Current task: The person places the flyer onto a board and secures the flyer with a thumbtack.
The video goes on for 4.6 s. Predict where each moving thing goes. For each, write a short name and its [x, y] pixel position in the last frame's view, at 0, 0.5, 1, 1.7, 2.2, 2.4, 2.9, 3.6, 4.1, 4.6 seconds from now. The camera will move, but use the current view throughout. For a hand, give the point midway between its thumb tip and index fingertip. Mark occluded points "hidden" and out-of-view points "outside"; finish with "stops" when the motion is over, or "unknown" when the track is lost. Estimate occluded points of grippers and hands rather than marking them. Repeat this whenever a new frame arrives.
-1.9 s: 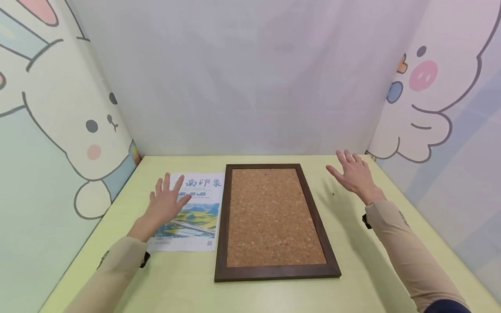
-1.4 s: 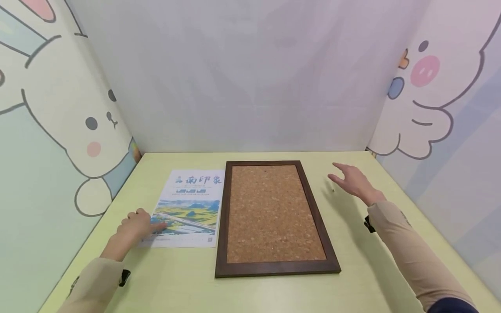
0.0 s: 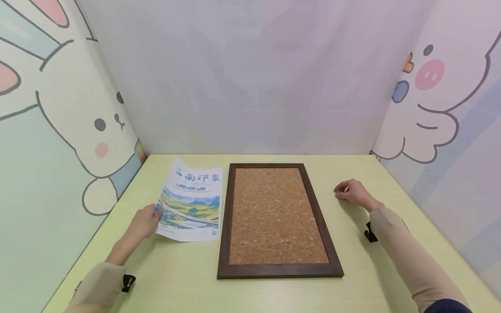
landscape-printed paper flyer: [192, 201] [186, 186] [197, 181] [221, 184] [234, 185] [241, 187] [252, 190] [262, 195] [268, 201] [271, 204]
left hand: [156, 217] [148, 204] [161, 199] [186, 199] [202, 201] [209, 202] [221, 205] [234, 208] [241, 212] [245, 216]

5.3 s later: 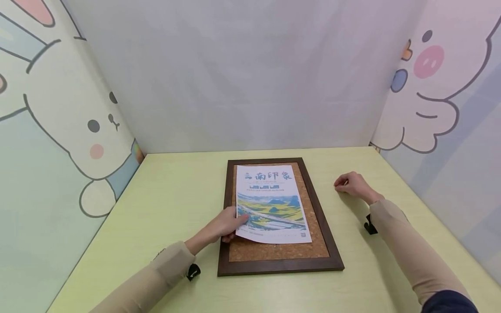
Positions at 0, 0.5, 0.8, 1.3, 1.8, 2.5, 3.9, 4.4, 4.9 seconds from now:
small thumbtack: hidden [329, 182] [318, 172] [298, 164] [284, 163] [268, 164] [260, 166] stops
right hand: [339, 189] [333, 181] [321, 173] [300, 165] [286, 163] [269, 164] [262, 167] stops

